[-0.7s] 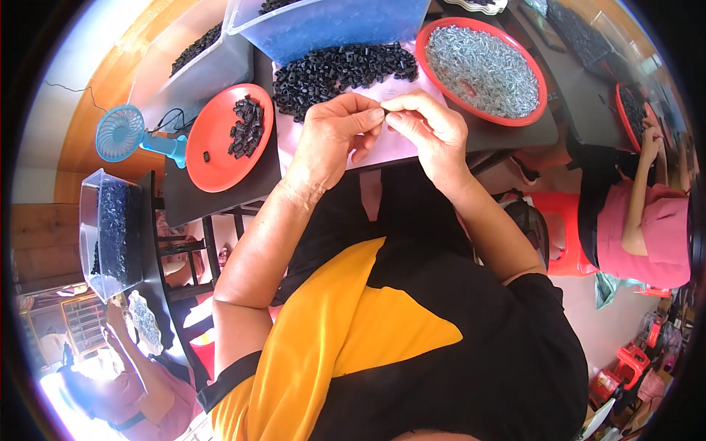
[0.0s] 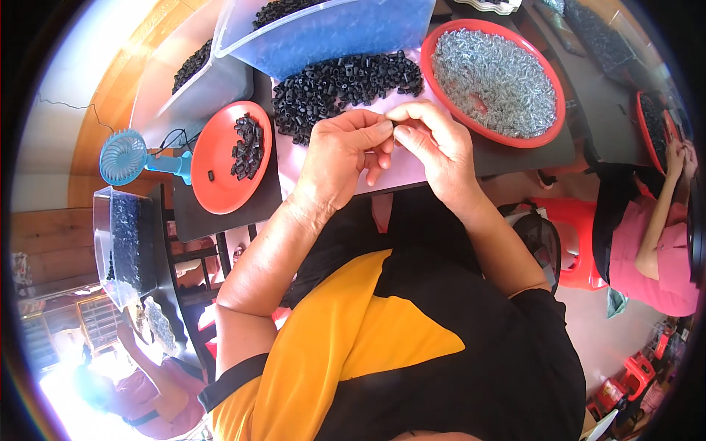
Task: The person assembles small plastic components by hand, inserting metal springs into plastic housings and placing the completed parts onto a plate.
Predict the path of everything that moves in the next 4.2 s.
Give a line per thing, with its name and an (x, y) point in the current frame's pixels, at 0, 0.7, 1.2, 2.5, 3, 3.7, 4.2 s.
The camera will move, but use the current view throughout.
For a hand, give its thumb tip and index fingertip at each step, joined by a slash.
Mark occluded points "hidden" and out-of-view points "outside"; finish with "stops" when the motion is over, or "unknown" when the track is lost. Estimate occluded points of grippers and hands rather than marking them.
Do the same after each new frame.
small black plastic housing: (394, 125) (406, 121) hidden (411, 152) stops
left hand: (387, 122)/(391, 129) (343, 64)/(344, 58) (340, 71)/(341, 68) (402, 112)/(404, 112) (381, 97)/(372, 96) (342, 71)/(343, 64) (371, 129)/(372, 122)
right hand: (399, 129)/(396, 122) (400, 127)/(399, 121) (399, 128)/(402, 123) (416, 123)/(416, 108) (417, 125)/(421, 117) (398, 142)/(400, 136) (408, 130)/(413, 122)

